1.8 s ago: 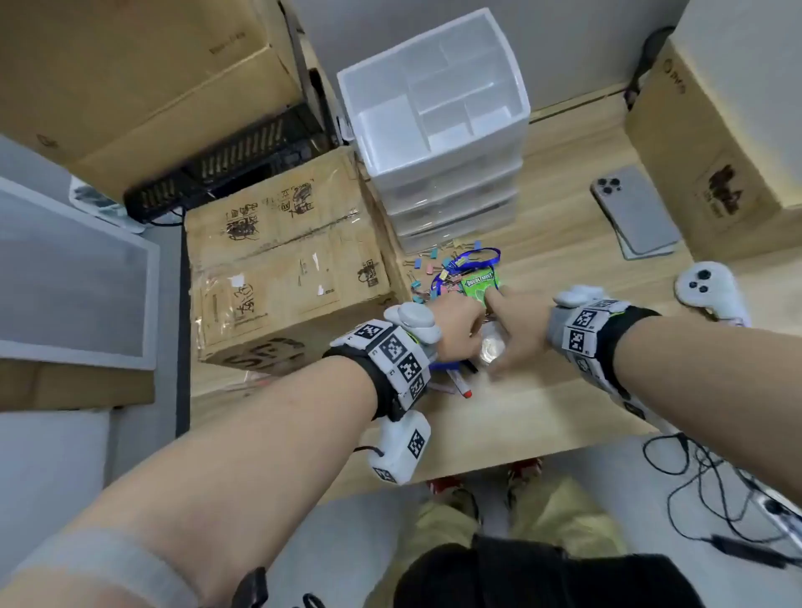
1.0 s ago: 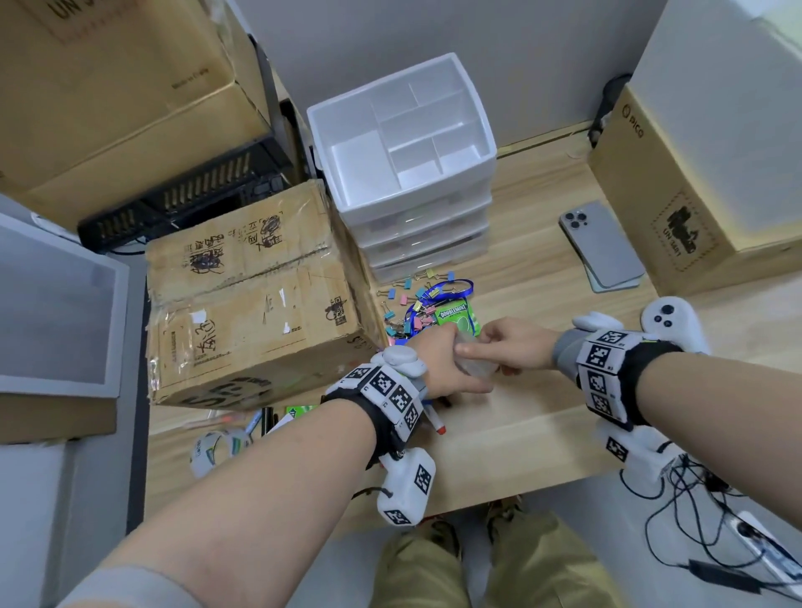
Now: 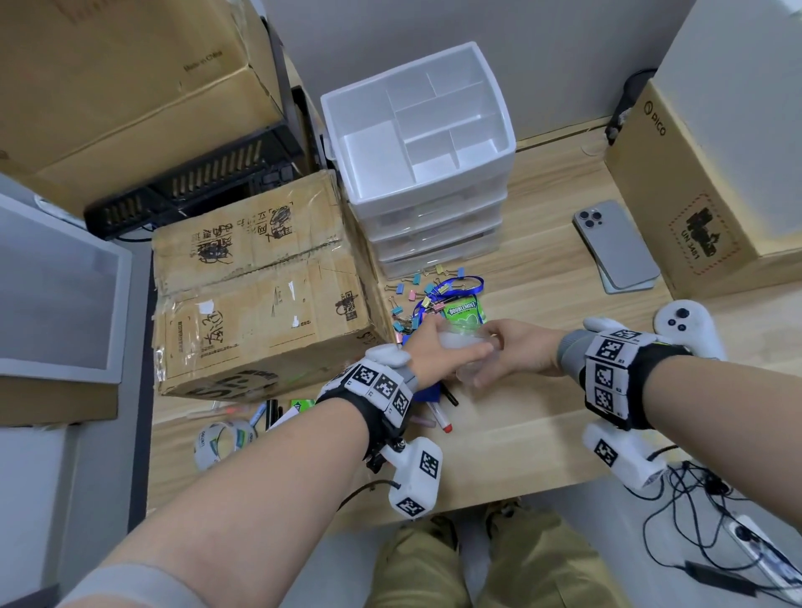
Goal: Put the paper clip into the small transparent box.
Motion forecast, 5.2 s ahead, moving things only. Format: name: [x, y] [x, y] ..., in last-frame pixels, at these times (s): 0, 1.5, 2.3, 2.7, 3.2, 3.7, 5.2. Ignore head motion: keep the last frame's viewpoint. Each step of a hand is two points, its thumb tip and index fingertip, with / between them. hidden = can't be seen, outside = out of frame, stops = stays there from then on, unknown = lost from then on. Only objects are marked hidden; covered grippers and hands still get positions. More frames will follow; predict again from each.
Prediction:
small round transparent box: [464, 347] [409, 375] [412, 373] [419, 367] [423, 366] [420, 366] [415, 372]
pink binder clip: hidden hidden [427, 319] [436, 309] hidden hidden [410, 369]
left hand: [493, 348]/[447, 321] [420, 405]/[412, 372] [423, 403]/[414, 370] [438, 396]/[418, 361] [444, 389]/[420, 364] [436, 394]/[419, 359] [428, 398]/[414, 369]
right hand: [476, 388]/[473, 346] [423, 333]/[417, 317] [432, 322]/[427, 326] [436, 319]/[433, 313] [426, 353]/[415, 352] [455, 299]/[442, 284] [437, 327]/[415, 320]

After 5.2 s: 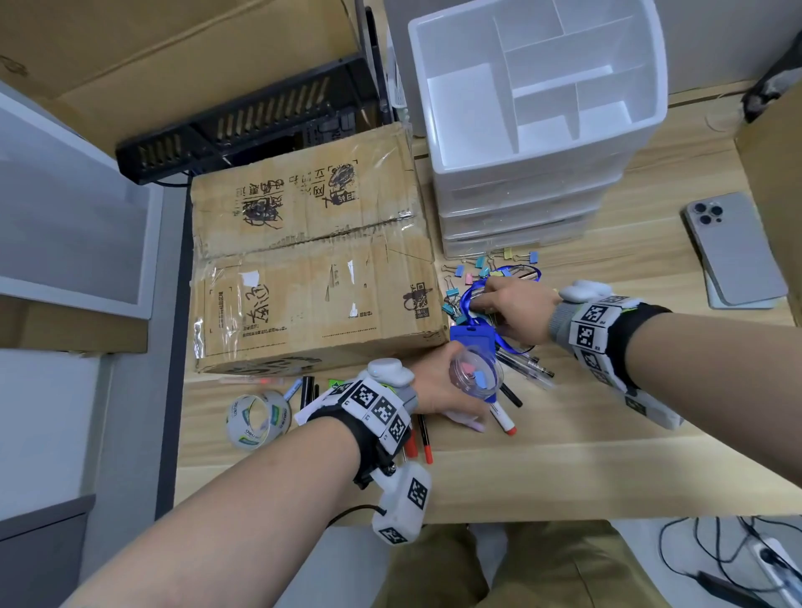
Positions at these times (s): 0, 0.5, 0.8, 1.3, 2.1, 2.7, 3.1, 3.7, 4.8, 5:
small round transparent box: [474, 374] [477, 370] [478, 371] [483, 365] [470, 378] [474, 375] [477, 374] [477, 374] [488, 364] [488, 362]
blue badge holder with lanyard: [474, 331] [474, 331] [474, 331] [474, 331] [474, 331] [474, 331] [474, 331] [476, 328] [513, 344] [513, 344]
left hand: [487, 405]/[471, 368] [490, 404]/[473, 366] [494, 407]/[475, 366] [510, 409]/[485, 361] [485, 414]/[470, 372] [489, 411]/[475, 368] [489, 411]/[478, 380] [492, 411]/[478, 366] [506, 404]/[492, 355] [507, 402]/[489, 349]
right hand: [500, 322]/[475, 310] [503, 321]/[493, 319] [515, 316]/[505, 313] [496, 357]/[490, 349] [520, 323]/[508, 315] [528, 332]/[521, 328] [484, 366]/[481, 356] [534, 292]/[532, 285] [545, 285]/[559, 288] [520, 279]/[532, 262]

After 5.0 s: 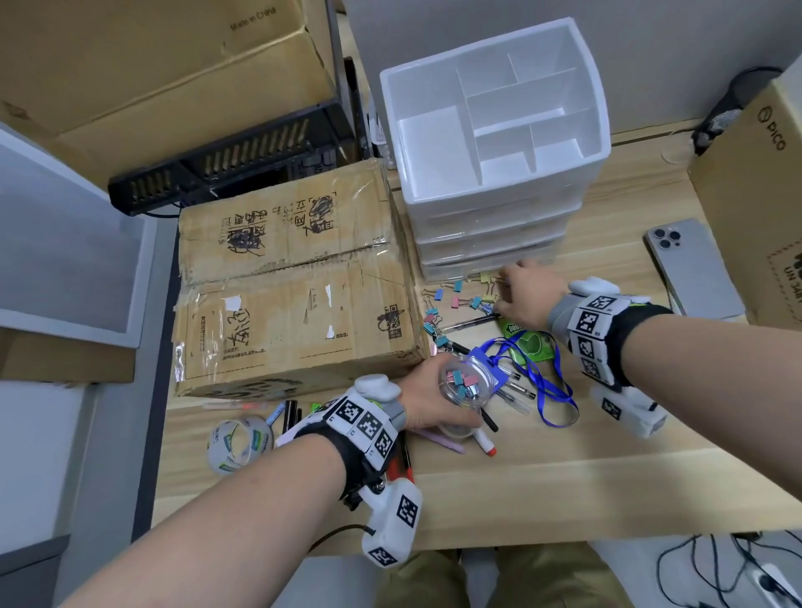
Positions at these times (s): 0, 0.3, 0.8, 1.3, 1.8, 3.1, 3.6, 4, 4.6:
bunch of colored binder clips: [456, 300] [456, 300] [444, 301] [440, 299] [436, 312] [436, 329] stops
right hand: [494, 302]/[506, 286] [476, 311]/[487, 290] [467, 313]/[468, 286] [464, 319]/[460, 285] [453, 327]/[451, 290] [457, 327]/[451, 316] [475, 327]/[465, 323] [478, 332]/[473, 324] [468, 378]/[454, 369]

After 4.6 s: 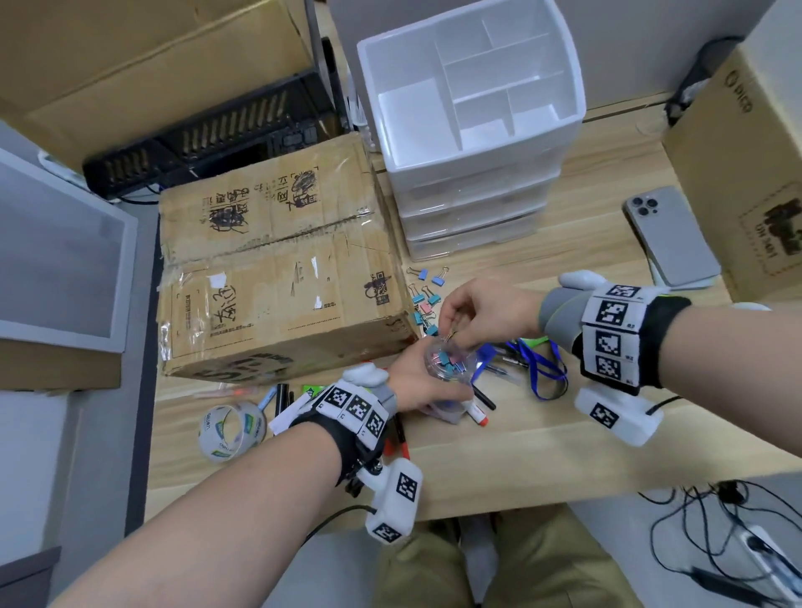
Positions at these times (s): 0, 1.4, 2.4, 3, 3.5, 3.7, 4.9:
small round transparent box: [449, 362] [436, 372] [439, 366] [437, 370] [436, 370] [436, 369] [447, 381]
bunch of colored binder clips: [425, 307] [427, 312] [424, 305] [429, 304] [429, 296] [435, 292] [448, 379]
left hand: [473, 395]/[459, 355] [454, 406]/[443, 363] [458, 404]/[443, 359] [454, 405]/[442, 363] [453, 405]/[440, 363] [455, 404]/[441, 363] [461, 420]/[454, 368]
right hand: [458, 346]/[444, 338] [430, 337]/[418, 285] [418, 328]/[414, 291] [428, 318]/[425, 302] [429, 300]/[429, 293] [433, 300]/[437, 302] [477, 316]/[443, 313]

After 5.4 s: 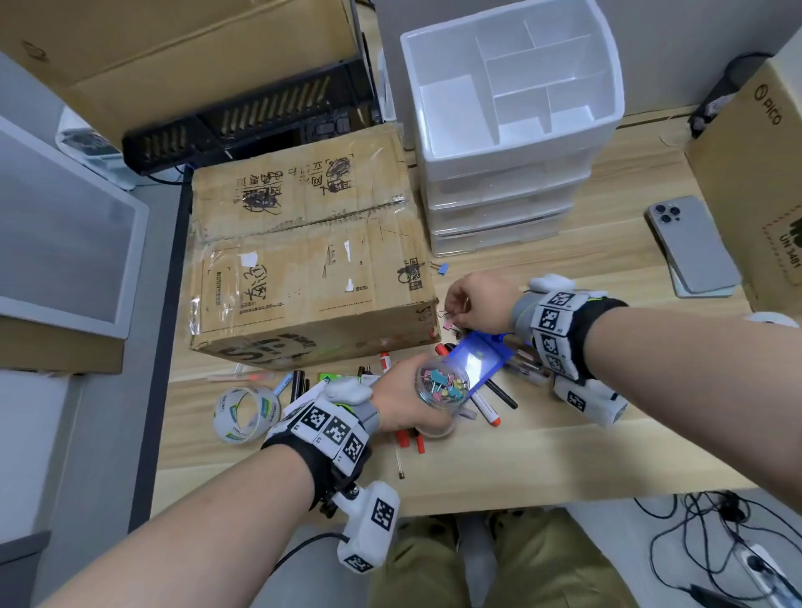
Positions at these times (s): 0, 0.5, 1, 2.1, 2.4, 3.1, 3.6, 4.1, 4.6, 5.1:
small round transparent box: [442, 385] [436, 381] [448, 377] [452, 368] [449, 367] [487, 360] [481, 366] [453, 375] stops
bunch of colored binder clips: [442, 384] [436, 381] [449, 377] [452, 368] [451, 368] [486, 363] [480, 367] [453, 377] stops
left hand: [456, 422]/[449, 381] [440, 416]/[438, 378] [462, 419]/[458, 378] [462, 404]/[459, 364] [463, 406]/[456, 364] [495, 397]/[493, 371] [489, 404]/[485, 359] [468, 412]/[461, 369] stops
right hand: [456, 319]/[451, 315] [450, 330]/[456, 322] [481, 274]/[478, 280] [460, 283]/[465, 296] [462, 312]/[463, 301] [485, 350]/[505, 350] [492, 293]/[494, 307] [473, 297]/[458, 293] [442, 270]/[446, 266] [437, 288]/[459, 274]

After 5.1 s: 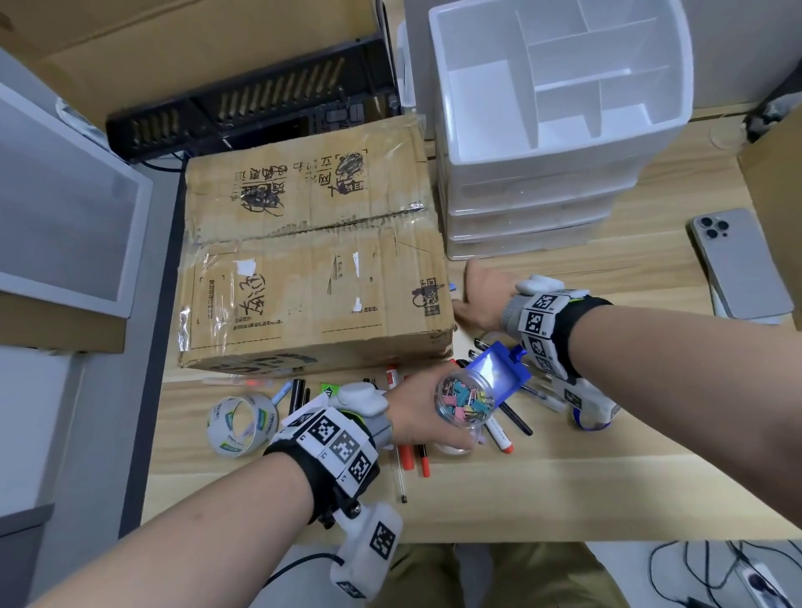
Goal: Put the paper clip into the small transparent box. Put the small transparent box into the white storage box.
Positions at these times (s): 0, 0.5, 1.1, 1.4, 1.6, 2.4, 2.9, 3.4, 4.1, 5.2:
small round transparent box: [464, 399] [469, 395] [479, 393] [482, 393] [497, 384] [530, 371] [522, 360] [529, 349] [539, 374] outside
blue binder clip: [452, 287] [452, 295] [480, 300] hidden hidden hidden hidden hidden hidden hidden
bunch of colored binder clips: [464, 400] [469, 396] [479, 394] [482, 393] [497, 386] [530, 371] [522, 360] [524, 350] hidden hidden
left hand: [480, 445]/[475, 393] [483, 438]/[480, 387] [491, 436]/[489, 382] [495, 437]/[490, 380] [507, 428]/[503, 376] [544, 418]/[539, 363] [543, 405]/[526, 348] [542, 395]/[521, 343] [557, 414]/[552, 386] [485, 130]/[450, 78]
right hand: [450, 298]/[475, 284] [462, 293]/[460, 288] [487, 310]/[494, 305] [504, 302]/[509, 309] [515, 316]/[509, 323] [554, 297]/[550, 308] [530, 358]/[531, 393] [534, 326]/[531, 346] [497, 350]/[556, 389] [490, 33]/outside

